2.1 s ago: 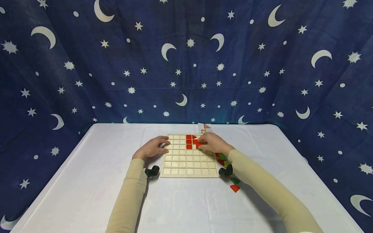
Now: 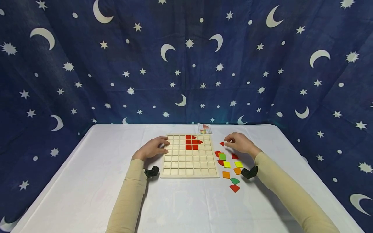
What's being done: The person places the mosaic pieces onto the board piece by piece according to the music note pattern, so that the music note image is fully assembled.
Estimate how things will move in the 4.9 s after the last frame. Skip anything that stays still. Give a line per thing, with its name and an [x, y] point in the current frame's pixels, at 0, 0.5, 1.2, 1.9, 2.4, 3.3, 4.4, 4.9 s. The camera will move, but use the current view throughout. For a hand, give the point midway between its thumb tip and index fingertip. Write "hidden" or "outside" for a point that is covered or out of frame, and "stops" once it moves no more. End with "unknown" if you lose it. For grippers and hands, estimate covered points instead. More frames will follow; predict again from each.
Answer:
red triangle tile: [222, 144] [222, 144] [222, 142] [221, 143] [214, 142] [202, 146] stops
right hand: [226, 144] [224, 146] [221, 146] [221, 146] [213, 145] [203, 148] [203, 147] [217, 146]

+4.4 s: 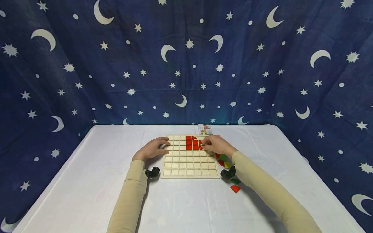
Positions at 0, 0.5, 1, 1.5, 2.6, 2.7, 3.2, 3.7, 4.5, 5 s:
red square tile: [218, 154] [218, 154] [218, 154] [218, 154] [218, 154] [218, 154] [219, 154] [218, 153] [207, 148] [207, 147]
right hand: [204, 148] [218, 146] [225, 153] [225, 159] [224, 155] [224, 155] [222, 155] [220, 155] [208, 150] [208, 148]

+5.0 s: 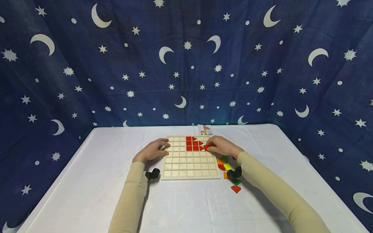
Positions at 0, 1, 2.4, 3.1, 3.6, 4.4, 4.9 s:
red triangle tile: [202, 148] [202, 148] hidden hidden [212, 146] [209, 148] [208, 148]
right hand: [208, 149] [204, 148] [198, 149] [209, 149] stops

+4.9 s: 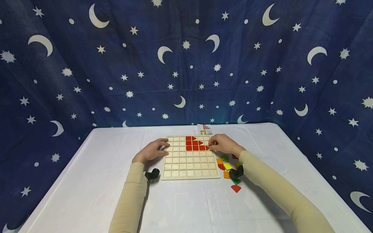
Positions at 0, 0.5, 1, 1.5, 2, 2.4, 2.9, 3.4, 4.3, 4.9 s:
orange square tile: [220, 161] [220, 161] [220, 161] [220, 161] [220, 161] [220, 161] [220, 161] [220, 160] [220, 157] [212, 151]
right hand: [211, 148] [229, 152] [230, 158] [227, 160] [227, 156] [226, 157] [226, 156] [222, 161] [222, 160] [213, 152]

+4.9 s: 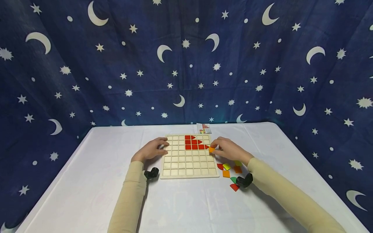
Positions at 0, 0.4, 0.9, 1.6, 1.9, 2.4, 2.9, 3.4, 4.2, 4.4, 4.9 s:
orange square tile: [212, 150] [195, 152] [189, 152] stops
right hand: [212, 151] [196, 154] [190, 154] [189, 154] [193, 154] [205, 152] [225, 151] [228, 155] [227, 154] [227, 155] [230, 155]

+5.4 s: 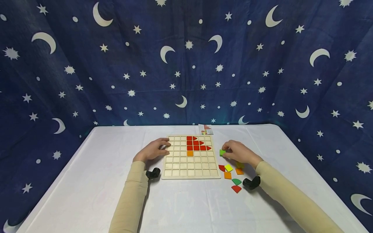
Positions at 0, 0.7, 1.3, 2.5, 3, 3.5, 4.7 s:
light green square tile: [223, 152] [190, 158] stops
orange square tile: [228, 175] hidden hidden [228, 175] [228, 168] [227, 166] [193, 164]
right hand: [224, 154] [192, 160] [192, 160] [230, 178] [230, 172] [229, 168] [193, 166]

